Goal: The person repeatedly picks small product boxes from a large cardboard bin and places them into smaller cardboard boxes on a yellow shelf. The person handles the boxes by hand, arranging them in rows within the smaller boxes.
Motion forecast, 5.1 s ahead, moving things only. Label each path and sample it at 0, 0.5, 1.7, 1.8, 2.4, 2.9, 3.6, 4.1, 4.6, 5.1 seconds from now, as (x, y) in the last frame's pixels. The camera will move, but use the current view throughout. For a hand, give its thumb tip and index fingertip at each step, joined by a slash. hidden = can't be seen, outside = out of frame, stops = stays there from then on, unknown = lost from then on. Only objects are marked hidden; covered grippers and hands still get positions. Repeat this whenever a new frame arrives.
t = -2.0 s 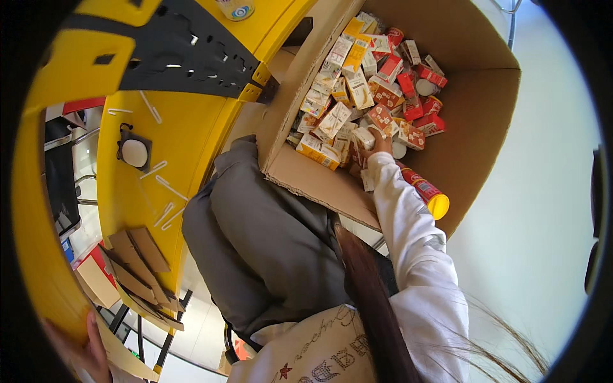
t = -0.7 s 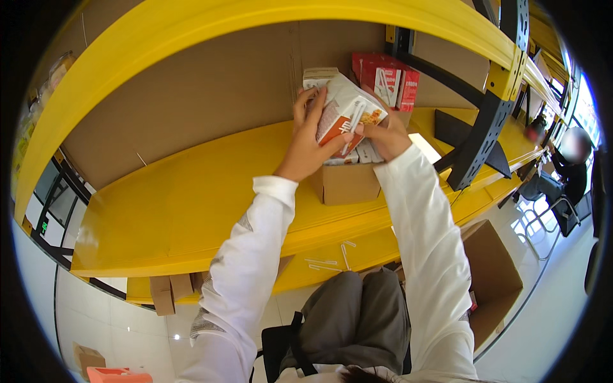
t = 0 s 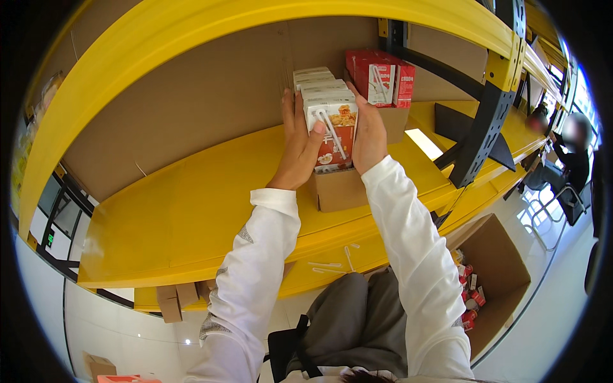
pair of white and orange drink cartons: (331, 129) (316, 128) hidden hidden hidden hidden (327, 133) stops
white and orange drink carton: hidden hidden hidden hidden hidden (430, 300) (451, 250) (406, 196) (341, 71) (352, 76)
left hand: (318, 121)/(298, 96) (304, 123)/(282, 100) (391, 211)/(424, 192) (387, 208)/(419, 189) unknown
right hand: (360, 96)/(346, 82) (358, 98)/(327, 105) (449, 295)/(451, 290) (443, 305)/(446, 301) (427, 329)/(439, 325) (429, 305)/(422, 302) (441, 273)/(436, 234) (410, 216)/(441, 179) (330, 63)/(345, 47) (344, 68)/(353, 64)

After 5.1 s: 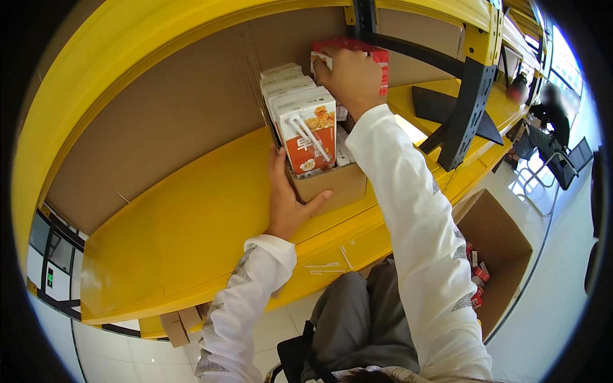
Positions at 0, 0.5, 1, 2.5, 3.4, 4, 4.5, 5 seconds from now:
white and orange drink carton: (324, 69) (306, 69) (318, 76) hidden hidden hidden hidden hidden
left hand: (327, 194)/(281, 151) (329, 194)/(283, 152) (331, 193)/(284, 150) (335, 184)/(295, 145) (299, 183)/(260, 154) (259, 185)/(224, 162) (245, 176)/(213, 155) (243, 185)/(209, 163)
right hand: (314, 62)/(323, 56) (295, 61)/(304, 66) (318, 90)/(306, 62) (428, 354)/(402, 349) unknown

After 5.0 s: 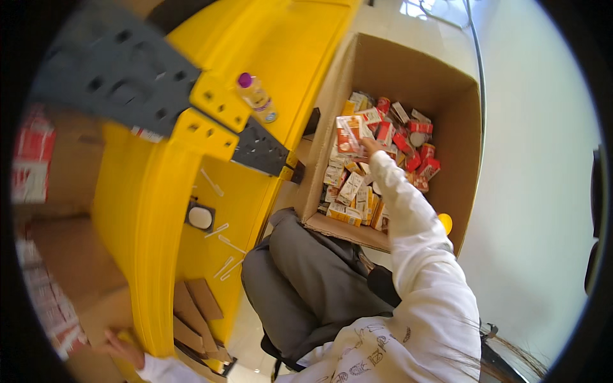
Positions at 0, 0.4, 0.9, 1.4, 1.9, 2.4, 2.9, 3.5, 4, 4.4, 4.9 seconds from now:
white and orange drink carton: (350, 134) (324, 176) hidden (34, 240) hidden hidden hidden hidden hidden hidden hidden
white and orange drink carton: (390, 227) (390, 227) (390, 227) (390, 227) (390, 227) (390, 227) (391, 226) (375, 218) hidden (49, 311) hidden
left hand: (100, 327)/(83, 332) (113, 301)/(82, 304) (114, 302)/(76, 304) (115, 300)/(76, 305) (111, 310)/(78, 307) (157, 327)/(128, 321) (152, 341)/(123, 339) (163, 332)/(132, 330) (168, 320)/(134, 321) stops
right hand: (358, 136)/(357, 136) (352, 201)/(318, 127) unknown

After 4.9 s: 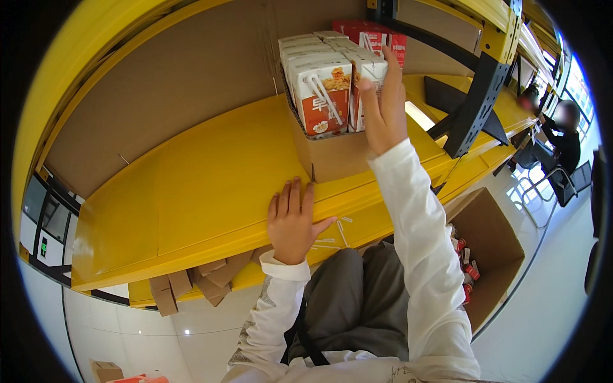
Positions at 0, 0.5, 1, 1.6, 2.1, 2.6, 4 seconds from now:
pair of white and orange drink cartons: (322, 94) (322, 94) (322, 94) (323, 95) (315, 84) (319, 69) (318, 61)
white and orange drink carton: (368, 91) (369, 91) (365, 93) (366, 91) (352, 80) (350, 67) (347, 59)
small cardboard box of white and orange cartons: (339, 155) (339, 155) (339, 155) (339, 152) (332, 135) (332, 116) (331, 103)
right hand: (364, 77)/(376, 55) (355, 104)/(377, 78) (366, 121)/(376, 100) (346, 160)/(369, 126) (337, 143)/(362, 120) (338, 124)/(359, 110) (337, 114)/(359, 125)

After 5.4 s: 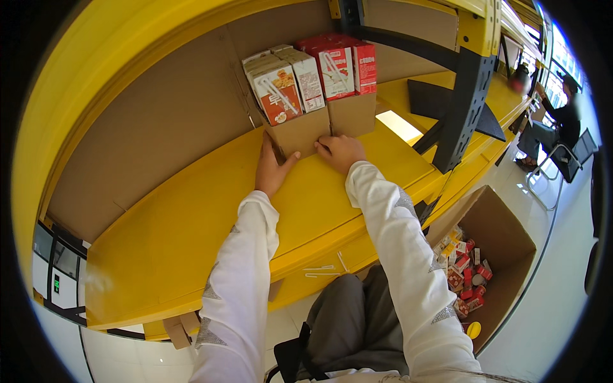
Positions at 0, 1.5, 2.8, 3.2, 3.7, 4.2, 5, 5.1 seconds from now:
empty folding cardboard sleeve: hidden (216, 316) (216, 316) (218, 319) (297, 334) (339, 335) (359, 321) (353, 301)
left hand: (297, 154)/(268, 128) (235, 304)/(241, 306) (223, 281)/(213, 278) (211, 308)/(194, 301) (261, 367)/(257, 342) (304, 364)/(302, 334) (303, 380)/(310, 328) (296, 380)/(306, 325)
right hand: (317, 146)/(323, 149) (350, 174)/(350, 168) (346, 180)/(346, 176) (346, 180)/(345, 176) (381, 254)/(377, 242) (388, 315)/(376, 296) (420, 344)/(432, 278) (398, 372)/(418, 302)

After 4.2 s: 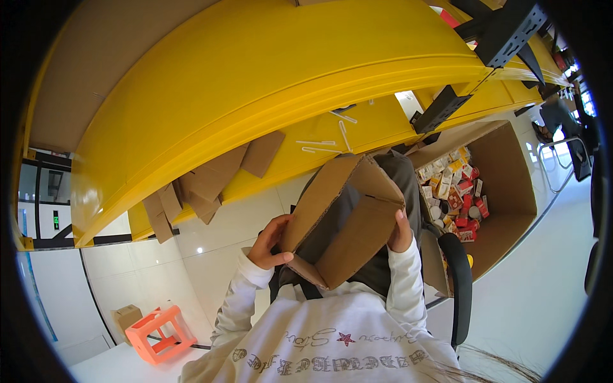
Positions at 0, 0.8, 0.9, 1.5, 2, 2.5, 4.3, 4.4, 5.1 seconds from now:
empty folding cardboard sleeve: (342, 222) (375, 203) (376, 169) (269, 65) (192, 61) (206, 50) (332, 13) (343, 8) outside
white and yellow drink carton: hidden hidden hidden hidden hidden hidden (431, 180) (435, 180) (390, 214)
left hand: (292, 257)/(293, 217) (290, 281)/(305, 208) (281, 281)/(301, 203) (229, 278)/(244, 166) (262, 209)/(207, 144) (250, 122)/(197, 71) (210, 76)/(158, 57) (212, 72)/(161, 54) (263, 74)/(225, 45)
right hand: (400, 211)/(386, 185) (461, 255)/(474, 170) (425, 291)/(462, 193) (299, 233)/(350, 183) (280, 173)/(321, 104) (282, 106)/(304, 61) (415, 188)/(426, 181) (417, 188)/(428, 183) (386, 239)/(389, 224)

